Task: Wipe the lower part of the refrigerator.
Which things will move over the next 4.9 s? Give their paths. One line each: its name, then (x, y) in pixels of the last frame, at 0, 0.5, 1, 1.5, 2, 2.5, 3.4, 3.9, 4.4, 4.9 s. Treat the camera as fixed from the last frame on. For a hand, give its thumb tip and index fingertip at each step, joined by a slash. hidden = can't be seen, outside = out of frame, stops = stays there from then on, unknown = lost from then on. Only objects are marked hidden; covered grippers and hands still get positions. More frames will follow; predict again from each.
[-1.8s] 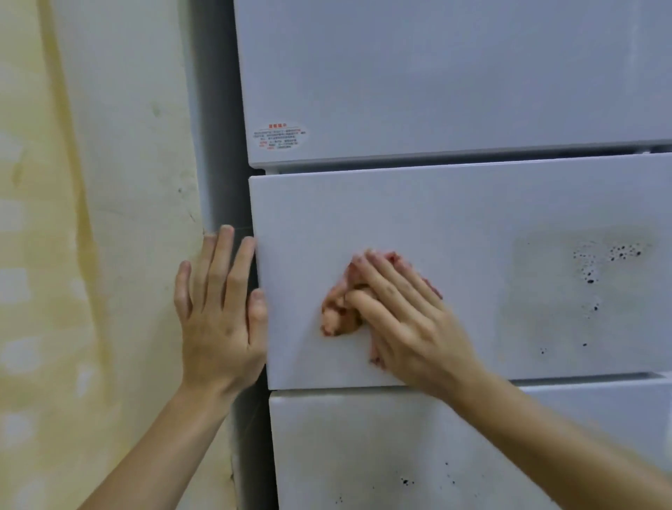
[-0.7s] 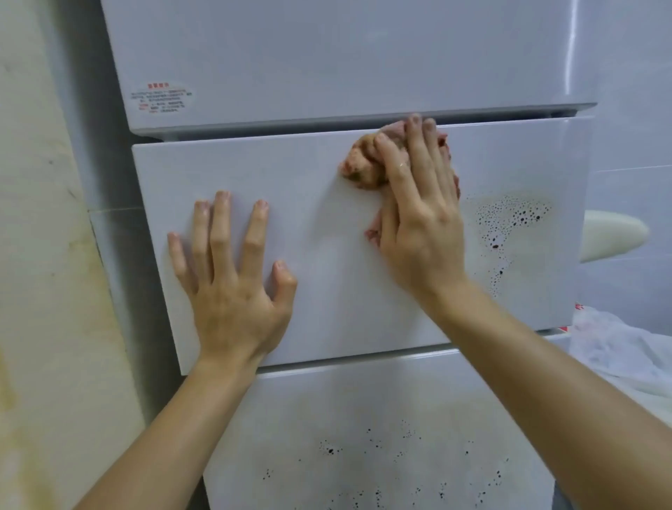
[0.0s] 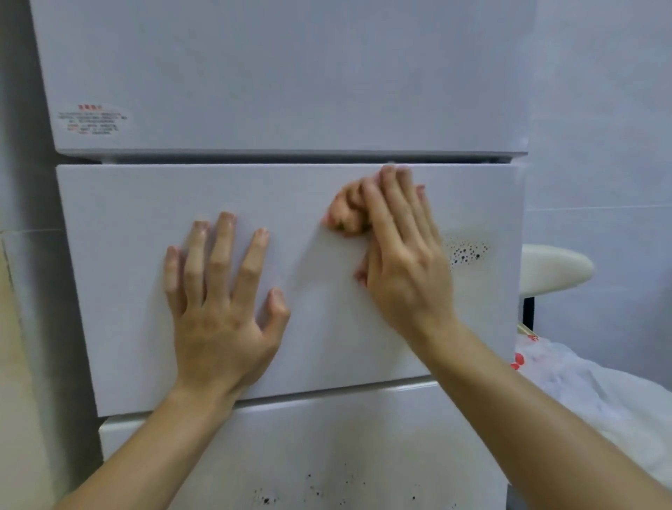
pink patterned cleaning cloth: (370, 210) (376, 331) (407, 190) (387, 341) (439, 199) (439, 270) (476, 190) (498, 295) (496, 234) (487, 257)
left hand: (268, 281)/(251, 228) (292, 272)/(279, 222) (292, 272)/(279, 222) (296, 275)/(279, 221) (296, 277)/(291, 220) (298, 276)/(291, 220) (327, 275)/(305, 223) stops
right hand: (373, 240)/(381, 182) (386, 342)/(379, 302) (422, 204)/(421, 162) (401, 349)/(380, 316) (452, 221)/(445, 173) (452, 275)/(440, 241) (485, 206)/(489, 160) (499, 299)/(529, 264) (501, 240)/(523, 202) (495, 268)/(520, 226)

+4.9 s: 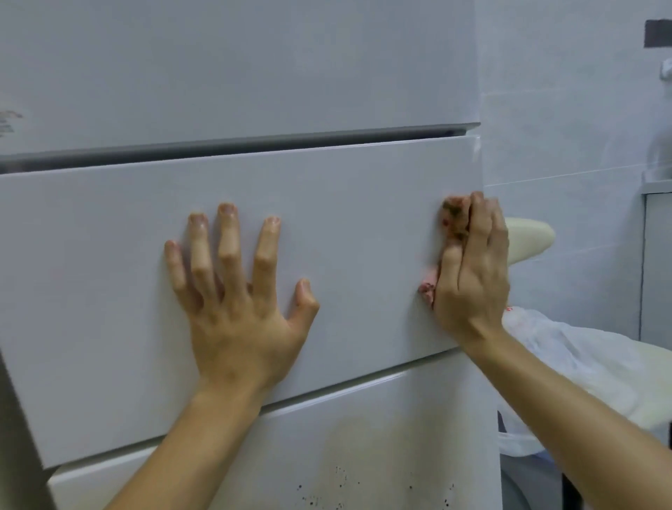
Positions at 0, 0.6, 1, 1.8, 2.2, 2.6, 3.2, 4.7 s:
pink patterned cleaning cloth: (454, 233) (393, 297) (399, 181) (308, 351) (286, 371) (272, 385) (301, 375) (296, 403)
left hand: (290, 272)/(256, 219) (288, 274)/(256, 220) (257, 284)/(250, 228) (270, 327)/(289, 302) (242, 327)/(264, 326) (255, 312)/(215, 349) (263, 394)/(268, 401) (258, 373)/(260, 369)
right hand: (462, 244)/(482, 198) (385, 307)/(372, 264) (382, 190)/(400, 140) (276, 389)/(295, 283) (293, 336)/(290, 310) (305, 261)/(306, 261) (336, 245)/(310, 212) (294, 343)/(318, 332)

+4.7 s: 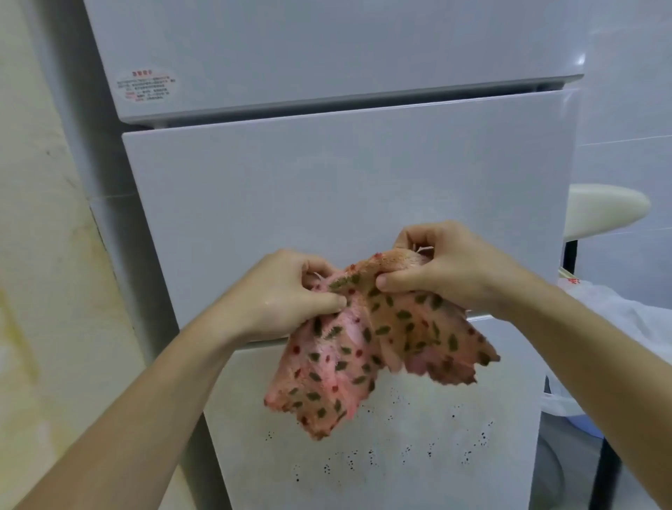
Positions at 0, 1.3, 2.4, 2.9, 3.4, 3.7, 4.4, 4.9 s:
pink patterned cleaning cloth: (373, 326) (366, 305) (241, 195) (213, 315) (152, 150) (202, 311) (276, 296) (303, 141)
left hand: (342, 300)/(343, 298) (330, 267)/(328, 251) (117, 227)/(89, 180) (110, 236)/(63, 185) (99, 234)/(67, 188) (101, 235)/(65, 186) (171, 251)/(150, 200) (200, 252)/(176, 198)
right hand: (374, 279)/(395, 272) (368, 274)/(379, 270) (210, 216)/(208, 163) (215, 328)/(169, 301) (124, 170)/(116, 134) (208, 331)/(165, 294) (262, 315)/(247, 279) (292, 149)/(290, 102)

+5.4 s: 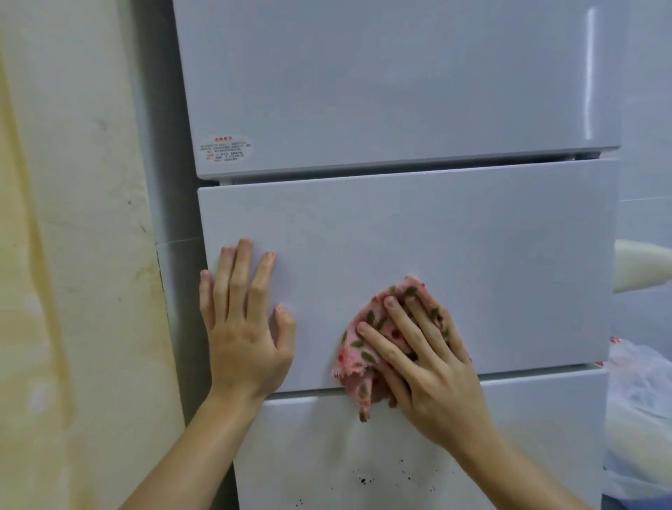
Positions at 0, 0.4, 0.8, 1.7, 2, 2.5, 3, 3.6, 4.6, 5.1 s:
pink patterned cleaning cloth: (391, 339) (426, 223) (442, 323) (507, 224) (525, 250) (555, 245) (576, 303) (604, 278) (442, 290) (366, 321)
left hand: (275, 300)/(262, 251) (291, 295)/(280, 251) (331, 301)/(315, 255) (362, 292)/(346, 246) (362, 291)/(348, 246) (360, 292)/(348, 246) (362, 291)/(347, 245) (361, 291)/(346, 246) (308, 304)/(306, 256) (301, 301)/(295, 259)
right hand: (380, 349)/(368, 316) (415, 233)/(422, 192) (430, 328)/(429, 289) (489, 230)/(506, 191) (509, 257)/(527, 219) (532, 247)/(552, 209) (566, 312)/(618, 267) (583, 285)/(596, 257) (440, 293)/(447, 255) (353, 335)/(347, 297)

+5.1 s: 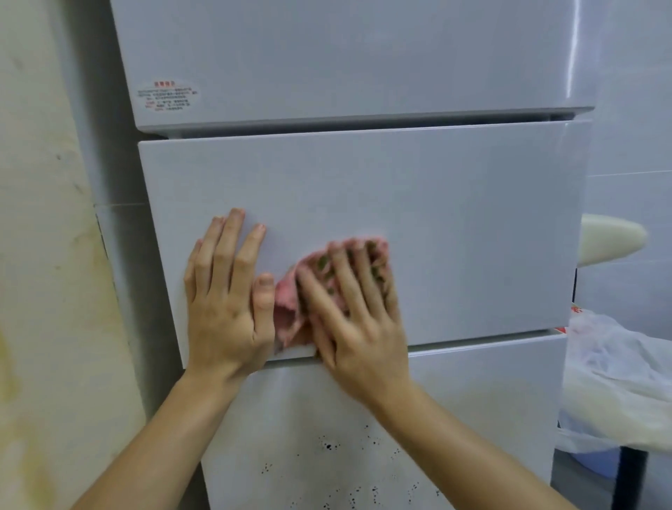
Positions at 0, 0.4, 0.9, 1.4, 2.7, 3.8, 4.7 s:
pink patterned cleaning cloth: (331, 289) (460, 170) (293, 310) (314, 178) (169, 211) (363, 337) (241, 389)
left hand: (259, 268)/(254, 224) (244, 279)/(240, 232) (223, 286)/(217, 236) (202, 287)/(204, 241) (123, 291)/(91, 241) (196, 329)/(162, 284) (166, 368)/(132, 327)
right hand: (318, 305)/(309, 265) (452, 171)/(473, 134) (287, 321)/(269, 286) (305, 190)/(312, 144) (168, 221)/(150, 175) (350, 351)/(367, 305) (230, 392)/(221, 357)

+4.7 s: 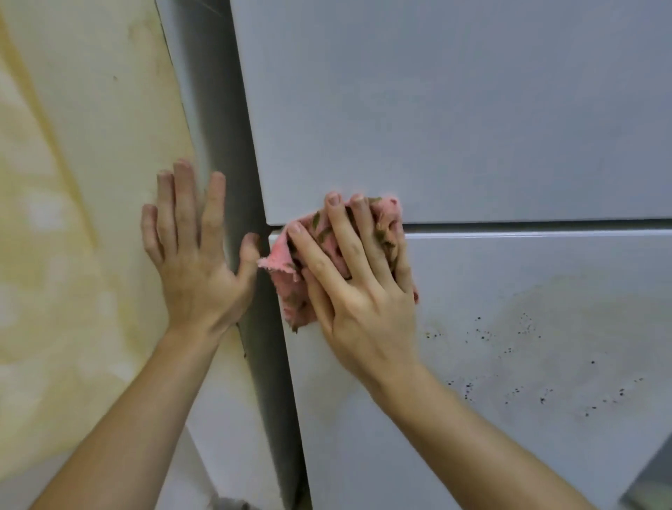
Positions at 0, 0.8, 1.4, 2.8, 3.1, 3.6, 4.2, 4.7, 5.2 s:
pink patterned cleaning cloth: (334, 256) (326, 351) (315, 394) (371, 306) (368, 404) (419, 277) (481, 294) (445, 407) (516, 286)
left hand: (244, 230)/(206, 171) (233, 279)/(195, 242) (236, 288)/(200, 256) (259, 313)/(226, 276) (309, 329)/(294, 290) (314, 339)/(318, 299) (342, 340)/(331, 300) (358, 343)/(358, 303) (378, 346)/(379, 304)
right hand: (319, 258)/(312, 213) (330, 351)/(312, 327) (324, 397)/(300, 372) (389, 322)/(363, 288) (383, 411)/(352, 387) (439, 289)/(434, 249) (485, 299)/(504, 263) (460, 414)/(430, 388) (522, 301)/(535, 267)

